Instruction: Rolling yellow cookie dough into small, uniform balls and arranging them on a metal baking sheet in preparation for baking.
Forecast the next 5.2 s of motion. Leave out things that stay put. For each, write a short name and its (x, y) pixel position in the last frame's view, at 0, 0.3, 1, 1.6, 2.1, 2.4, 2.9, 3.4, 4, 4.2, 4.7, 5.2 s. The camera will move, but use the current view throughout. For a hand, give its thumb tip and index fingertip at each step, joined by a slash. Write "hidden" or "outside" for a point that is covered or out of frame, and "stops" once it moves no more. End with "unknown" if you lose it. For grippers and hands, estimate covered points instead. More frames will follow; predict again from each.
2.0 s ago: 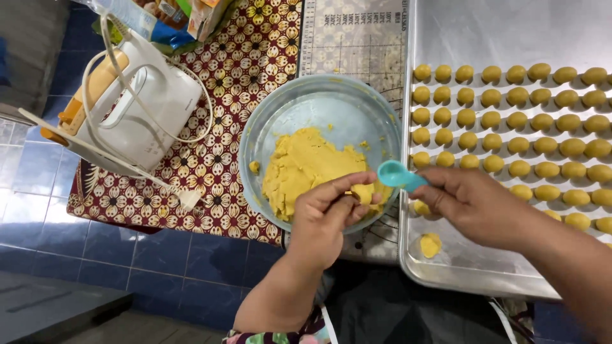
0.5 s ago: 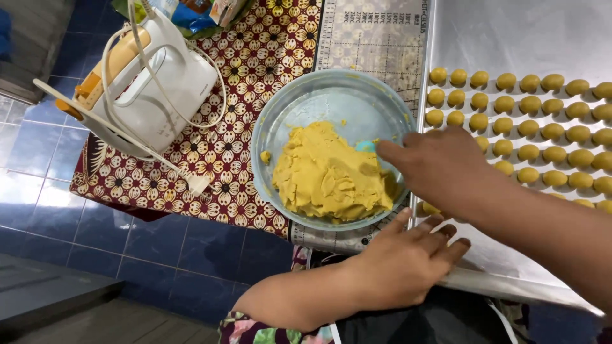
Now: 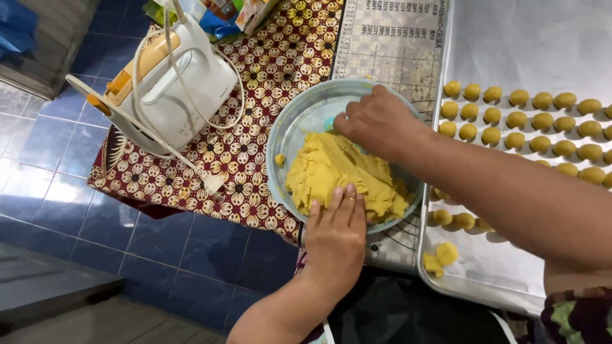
teal measuring spoon: (332, 124) (351, 142) (379, 173) (419, 206) (422, 205) (424, 207) (425, 207) (420, 216) (420, 197) (426, 183) (370, 150) (376, 171)
small yellow dough ball: hidden hidden hidden (399, 205) (401, 202) (403, 201) (406, 202) (401, 212) (379, 204) (371, 201) (367, 211) (420, 238)
left hand: (360, 216)/(362, 196) (360, 214)/(362, 195) (370, 213)/(365, 193) (407, 226)/(395, 184) (415, 216)/(411, 178) (411, 211)/(407, 186) (360, 188)/(359, 176) (413, 227)/(392, 189) (394, 198)/(402, 179) (369, 201)/(389, 184) (375, 211)/(384, 200) (425, 247)/(437, 220)
right hand: (365, 130)/(354, 124) (382, 144)/(378, 149) (415, 182)/(411, 183) (426, 217)/(427, 226) (427, 216)/(419, 223) (427, 219)/(420, 229) (430, 219)/(428, 230) (426, 227)/(423, 232) (424, 211)/(424, 213) (435, 200)/(427, 192) (389, 170)/(384, 164) (448, 191)/(426, 171)

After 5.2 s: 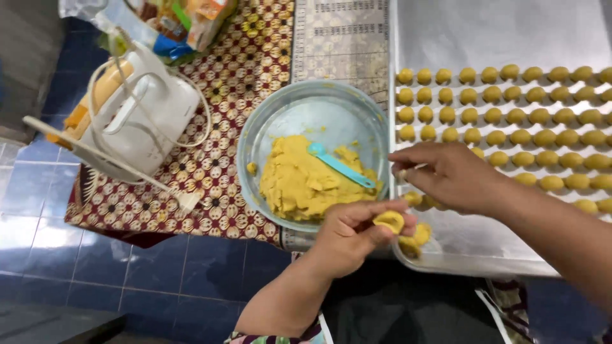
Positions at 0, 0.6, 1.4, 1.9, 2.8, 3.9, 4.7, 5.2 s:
small yellow dough ball: (388, 223) (463, 226) (465, 224) (467, 222) hidden hidden hidden hidden
left hand: (393, 230)/(402, 203) (492, 251)/(481, 226) (417, 169)/(498, 149) (392, 172)/(493, 151) (363, 206)/(425, 175) (348, 181)/(425, 148) (355, 182)/(410, 144) (359, 202)/(410, 150)
right hand: (411, 173)/(389, 158) (522, 227)/(503, 200) (495, 323)/(466, 192) (414, 223)/(464, 154) (399, 312)/(404, 213) (401, 310)/(395, 202) (398, 285)/(404, 183) (399, 314)/(399, 207)

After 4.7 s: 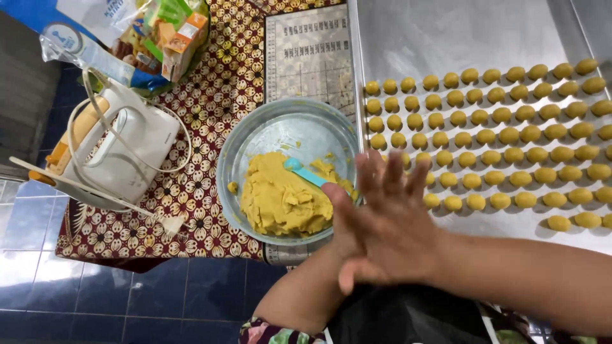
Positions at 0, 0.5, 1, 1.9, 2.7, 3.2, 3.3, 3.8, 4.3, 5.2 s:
small yellow dough ball: hidden hidden (383, 245) (375, 217) hidden hidden hidden hidden (400, 227) outside
left hand: (318, 191)/(365, 152) (320, 210)/(360, 159) (315, 203)/(384, 157) (330, 178)/(407, 160) (336, 229)/(387, 180) (346, 203)/(381, 172) (320, 193)/(382, 162) (324, 177)/(389, 161) (345, 177)/(418, 164) (502, 161)/(537, 163)
right hand: (349, 287)/(342, 190) (352, 315)/(339, 213) (363, 292)/(350, 187) (376, 227)/(360, 137) (362, 228)/(357, 156) (349, 332)/(314, 253) (361, 316)/(330, 239) (359, 280)/(335, 186) (415, 256)/(395, 223) (562, 247)/(551, 217)

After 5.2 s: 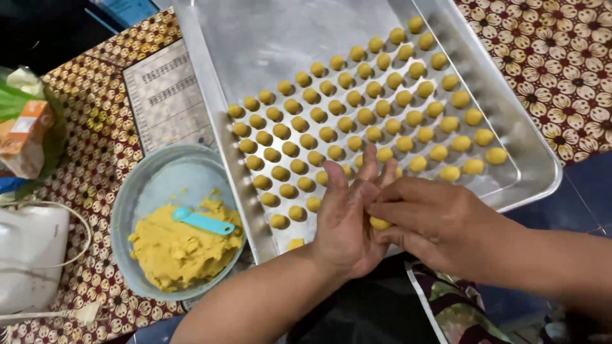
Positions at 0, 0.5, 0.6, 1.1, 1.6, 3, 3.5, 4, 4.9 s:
small yellow dough ball: (381, 221) (412, 190) (407, 194) (402, 198) (401, 199) hidden (386, 203) stops
small yellow dough ball: hidden hidden hidden hidden hidden (273, 258) (270, 253) (268, 239) (250, 249)
left hand: (325, 165)/(378, 145) (378, 208)/(387, 209) (382, 214)/(390, 209) (386, 229)/(392, 220) (383, 245)/(384, 218) (260, 244)/(275, 223) (264, 264)/(261, 228) (276, 262)/(265, 224) (289, 247)/(264, 227)
right hand: (381, 236)/(365, 211) (408, 208)/(403, 186) (405, 210)/(400, 191) (402, 212)/(405, 196) (421, 211)/(397, 197) (348, 239)/(332, 234) (309, 252)/(304, 243) (307, 230)/(296, 221) (301, 240)/(295, 234)

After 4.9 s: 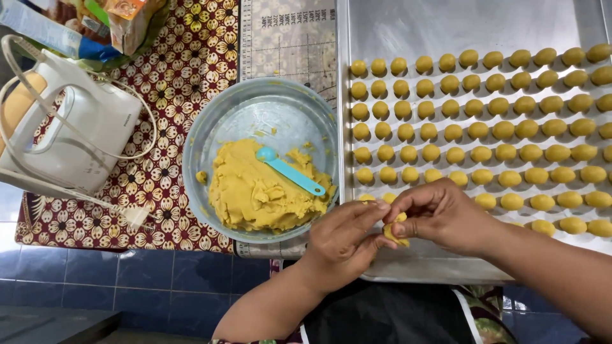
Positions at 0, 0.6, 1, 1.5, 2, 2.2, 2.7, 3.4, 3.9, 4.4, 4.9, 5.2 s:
small yellow dough ball: (395, 230) (388, 228) (364, 239) (328, 241) hidden hidden hidden hidden (320, 254) hidden hidden hidden
left hand: (393, 236)/(385, 208) (393, 238)/(361, 180) (319, 213)/(365, 158) (322, 189)/(383, 164) (276, 182)/(364, 147) (284, 191)/(362, 153) (277, 182)/(339, 147) (294, 198)/(344, 152) (281, 202)/(351, 163) (293, 248)/(336, 181) (288, 267)/(310, 203) (281, 214)/(352, 169)
right hand: (392, 231)/(386, 223) (389, 234)/(377, 219) (393, 230)/(361, 203) (353, 242)/(348, 226) (328, 314)/(286, 228) (311, 264)/(300, 189) (313, 304)/(296, 237) (318, 334)/(285, 255) (329, 290)/(324, 170) (328, 280)/(325, 179) (317, 323)/(295, 243) (316, 318)/(300, 215)

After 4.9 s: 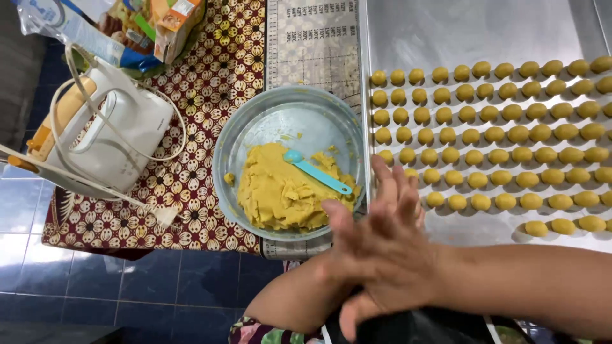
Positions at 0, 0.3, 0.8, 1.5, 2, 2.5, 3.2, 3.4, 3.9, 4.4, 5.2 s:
small yellow dough ball: hidden hidden hidden hidden hidden (358, 213) (458, 221) (531, 198) (496, 225) (500, 228) (501, 233)
left hand: (324, 260)/(348, 197) (315, 210)/(386, 166) (303, 202)/(379, 161) (299, 185)/(383, 141) (333, 189)/(370, 148) (316, 165)/(385, 158) (394, 160)/(458, 161) (449, 185)/(464, 189) (477, 230)/(478, 210) (475, 230)/(476, 209) (472, 234)/(470, 208)
right hand: (355, 315)/(338, 232) (357, 307)/(347, 203) (347, 342)/(311, 262) (335, 273)/(325, 173) (324, 309)/(285, 226) (414, 171)/(380, 109) (464, 234)/(454, 210) (525, 223)/(523, 183) (494, 233)/(492, 218) (491, 241)/(501, 222) (497, 242)/(503, 223)

